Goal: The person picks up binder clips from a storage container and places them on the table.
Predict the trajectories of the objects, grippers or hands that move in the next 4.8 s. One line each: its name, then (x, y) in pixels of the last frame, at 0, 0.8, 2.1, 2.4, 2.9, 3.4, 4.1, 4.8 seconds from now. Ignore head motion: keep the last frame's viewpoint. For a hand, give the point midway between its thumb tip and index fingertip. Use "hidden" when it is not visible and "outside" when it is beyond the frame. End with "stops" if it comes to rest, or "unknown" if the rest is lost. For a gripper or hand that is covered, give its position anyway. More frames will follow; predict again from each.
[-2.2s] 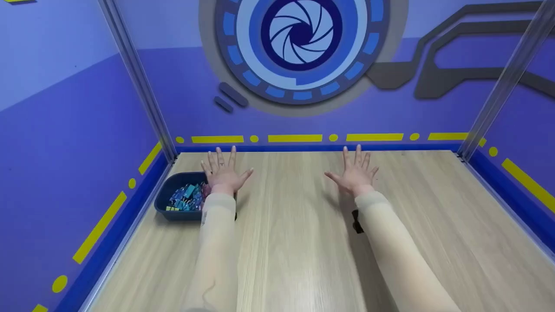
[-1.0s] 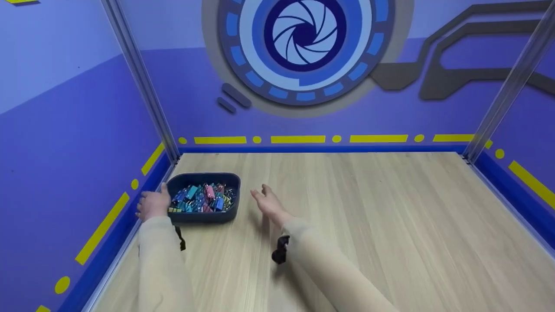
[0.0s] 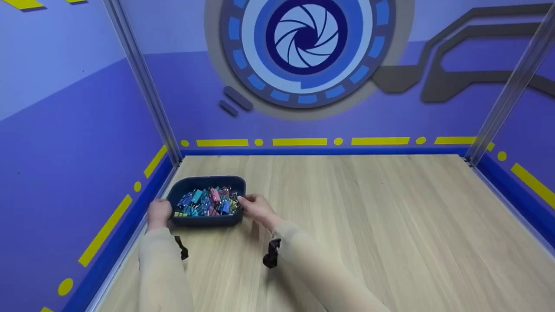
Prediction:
dark blue storage container: (206, 202) (246, 203) (309, 209) (311, 212) stops
left hand: (171, 209) (208, 204) (275, 211) stops
right hand: (245, 201) (286, 201) (353, 209) (354, 211) (354, 213) (354, 213) (355, 210) (341, 212)

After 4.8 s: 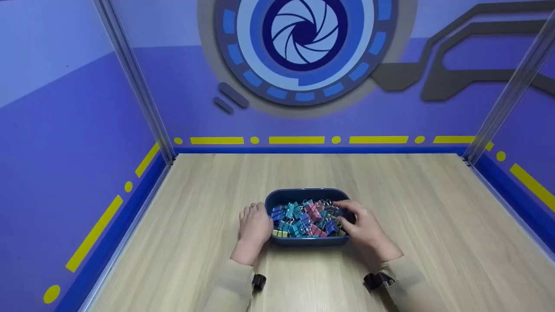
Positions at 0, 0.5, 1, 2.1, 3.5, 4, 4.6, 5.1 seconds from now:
blue binder clip: (330, 227) (330, 227) (333, 225) (358, 198) (371, 213) stops
right hand: (339, 214) (333, 222) (339, 222) (368, 198) (379, 208) (366, 200) (318, 205) (319, 210)

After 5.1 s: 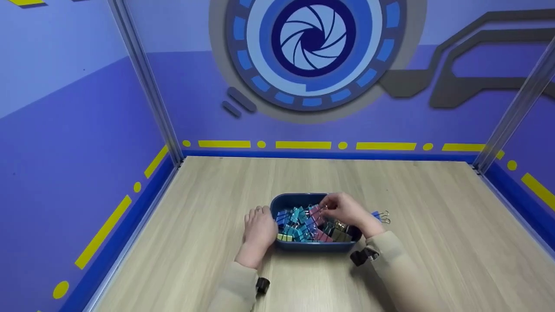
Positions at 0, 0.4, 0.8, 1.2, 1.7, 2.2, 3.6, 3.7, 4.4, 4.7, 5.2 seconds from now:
pink binder clip: (317, 214) (324, 210) (330, 204) (347, 201) (382, 200) (397, 209) (395, 215) stops
right hand: (324, 215) (334, 208) (342, 202) (360, 200) (394, 199) (409, 206) (402, 197) (396, 196) (341, 215) (334, 223) (331, 231)

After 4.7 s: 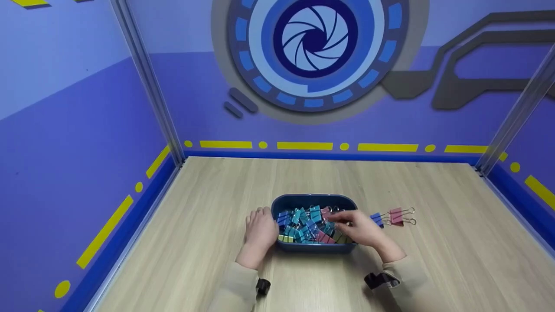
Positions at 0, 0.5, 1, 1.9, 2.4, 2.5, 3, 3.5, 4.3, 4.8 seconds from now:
pink binder clip: (323, 237) (323, 237) (323, 237) (326, 231) (323, 226) (324, 224) (344, 209) (392, 203) (425, 219) (424, 219)
right hand: (335, 224) (332, 232) (332, 232) (336, 223) (334, 217) (336, 215) (358, 202) (406, 198) (438, 214) (436, 214)

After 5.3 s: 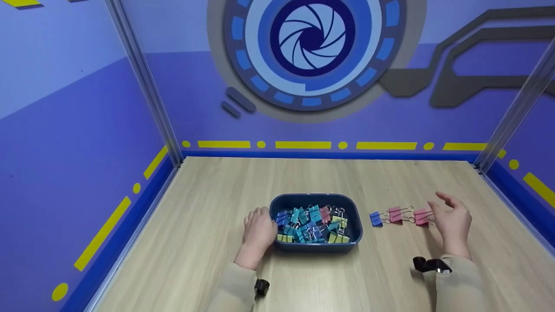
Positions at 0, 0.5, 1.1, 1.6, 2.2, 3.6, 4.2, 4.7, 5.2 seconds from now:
teal binder clip: (333, 225) (333, 225) (333, 225) (332, 225) (329, 221) (341, 215) (340, 207) (349, 200) (406, 193)
right hand: (436, 199) (378, 201) (349, 216) (346, 226) (337, 219) (350, 210) (345, 209) (361, 198) (419, 190)

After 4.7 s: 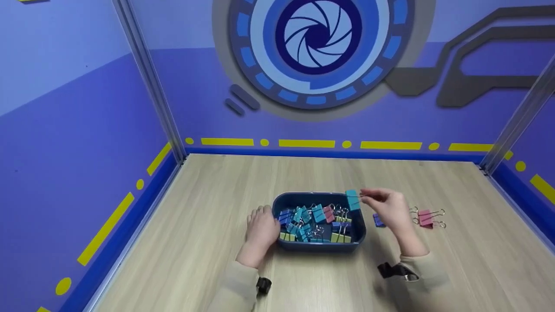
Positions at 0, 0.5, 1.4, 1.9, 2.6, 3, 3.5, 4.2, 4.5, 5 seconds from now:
teal binder clip: (353, 200) (411, 193) (452, 223) stops
right hand: (365, 197) (424, 191) (467, 218) (466, 208) (392, 198) (358, 215) (345, 227) (347, 225) (348, 226) (338, 233)

